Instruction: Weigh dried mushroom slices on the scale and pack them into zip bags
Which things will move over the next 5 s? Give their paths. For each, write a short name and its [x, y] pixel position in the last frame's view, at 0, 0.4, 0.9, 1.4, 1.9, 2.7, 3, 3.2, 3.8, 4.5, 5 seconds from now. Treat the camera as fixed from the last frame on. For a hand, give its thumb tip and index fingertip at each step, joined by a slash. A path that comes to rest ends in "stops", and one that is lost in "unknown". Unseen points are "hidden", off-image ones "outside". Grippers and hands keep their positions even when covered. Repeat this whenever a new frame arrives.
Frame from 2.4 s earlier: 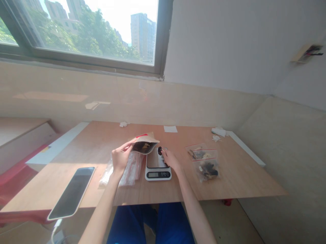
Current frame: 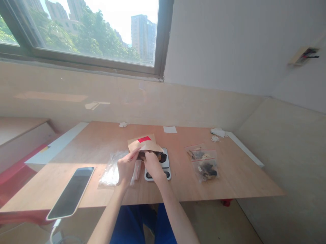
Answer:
brown paper pouch with red label: [144, 145] [144, 143] [145, 143] [145, 141] [146, 143] [144, 141] [144, 142] [145, 143] [144, 143] [141, 128] [141, 128]
clear zip bag: [117, 170] [117, 170] [117, 170] [117, 170] [117, 170] [117, 170] [117, 170] [117, 170] [117, 170] [117, 170] [127, 162]
bunch of dried mushroom slices: [162, 157] [162, 157] [159, 156] stops
left hand: [137, 153]/[139, 148] [138, 149]/[139, 146] [139, 149]/[141, 145] [134, 140]/[136, 136] [135, 142]/[137, 139] [133, 140]/[134, 139] [134, 140]/[134, 140] [134, 141]/[135, 140] [134, 141]/[134, 140] [127, 133]/[122, 130] [129, 169]/[126, 168]

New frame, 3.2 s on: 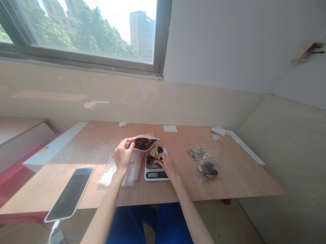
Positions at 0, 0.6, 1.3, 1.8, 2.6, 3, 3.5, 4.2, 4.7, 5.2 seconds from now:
brown paper pouch with red label: [145, 142] [144, 142] [140, 127] stops
clear zip bag: [127, 171] [127, 171] [127, 171] [125, 164] [124, 156] [145, 154] [133, 158] [139, 158] [141, 158] [141, 160]
left hand: [134, 141]/[134, 140] [133, 141]/[133, 140] [126, 133]/[121, 130] [129, 169]/[126, 168] [128, 165]/[126, 169] [136, 162]/[135, 168] [132, 158]/[129, 167] [138, 155]/[136, 163] [140, 153]/[140, 158] [139, 155]/[140, 158]
right hand: [155, 159]/[157, 160] [171, 154]/[166, 156] [176, 160]/[176, 160] [172, 161]/[170, 159] [172, 162]/[168, 162] [155, 155]/[155, 162] [165, 159]/[164, 154] [162, 159]/[165, 151] [159, 158]/[159, 152] [155, 163]/[156, 157]

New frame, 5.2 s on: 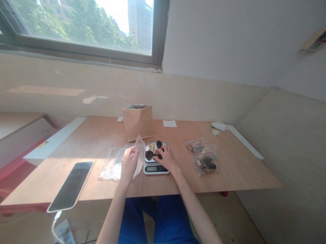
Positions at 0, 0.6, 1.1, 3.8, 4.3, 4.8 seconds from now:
bunch of dried mushroom slices: [155, 152] [159, 150] [159, 136] hidden [142, 151] [138, 153]
right hand: [154, 157]/[155, 152] [162, 149]/[160, 148] [157, 130]/[155, 133] [153, 146]/[154, 145] [143, 135]/[143, 138] [157, 133]/[153, 133]

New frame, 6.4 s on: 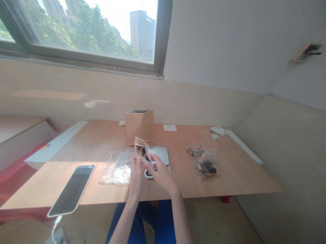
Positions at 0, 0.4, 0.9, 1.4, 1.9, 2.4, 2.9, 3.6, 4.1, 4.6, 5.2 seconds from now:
clear zip bag: [143, 152] [151, 161] [154, 166] [159, 163] [160, 164] [154, 162] [157, 164] [156, 165] [155, 165] [157, 165] [157, 167]
bunch of dried mushroom slices: [143, 154] [152, 165] [155, 169] [158, 166] [158, 166] [152, 164] [157, 170] [154, 168] [153, 167] [156, 167] [157, 168]
right hand: [146, 165]/[146, 155] [161, 157]/[156, 159] [177, 153]/[167, 153] [186, 153]/[176, 154] [185, 154]/[177, 155] [178, 153]/[171, 157] [174, 153]/[171, 157] [172, 155]/[170, 156] [169, 157]/[168, 157] [170, 158]/[168, 159] [167, 159]/[165, 161]

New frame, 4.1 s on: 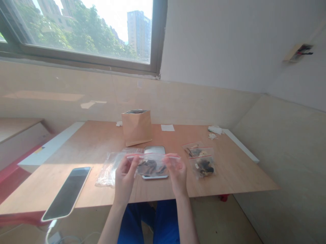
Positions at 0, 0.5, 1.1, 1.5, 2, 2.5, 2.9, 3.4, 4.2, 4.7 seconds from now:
clear zip bag: [151, 165] [153, 166] [154, 168] [154, 169] [154, 169] [154, 169] [155, 170] [161, 171] [193, 174] [204, 173]
bunch of dried mushroom slices: [150, 167] [152, 168] [154, 169] [154, 170] [154, 171] [154, 171] [154, 175] [161, 177] [195, 179] [206, 178]
left hand: [139, 157]/[140, 158] [143, 158]/[143, 159] [149, 161]/[148, 161] [150, 163]/[149, 163] [150, 163]/[150, 163] [153, 163]/[152, 165] [149, 161]/[149, 161] [149, 156]/[155, 164] [139, 157]/[147, 168] [127, 156]/[133, 163]
right hand: [166, 158]/[165, 157] [166, 158]/[164, 159] [163, 159]/[162, 161] [160, 162]/[158, 162] [158, 161]/[157, 163] [155, 162]/[154, 164] [165, 157]/[156, 163] [183, 154]/[171, 164] [201, 150]/[202, 162] [208, 154]/[211, 162]

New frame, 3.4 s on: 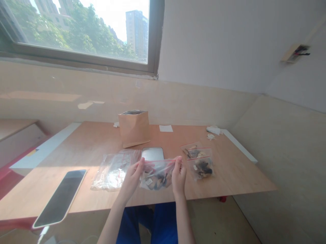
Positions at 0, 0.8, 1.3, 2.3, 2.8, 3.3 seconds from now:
brown paper pouch with red label: [134, 129] [134, 129] [134, 129] [136, 135] [140, 147] [140, 149]
clear zip bag: [157, 174] [191, 176] [202, 174] stops
bunch of dried mushroom slices: [157, 180] [193, 181] [204, 180] [202, 175] stops
left hand: [146, 158]/[152, 167] [136, 159]/[144, 170] [123, 159]/[130, 166] [127, 128]/[127, 127] [134, 159]/[136, 157] [135, 161]/[138, 158]
right hand: [180, 156]/[168, 166] [200, 152]/[200, 163] [206, 155]/[210, 163] [183, 157]/[182, 151] [133, 151]/[132, 150] unknown

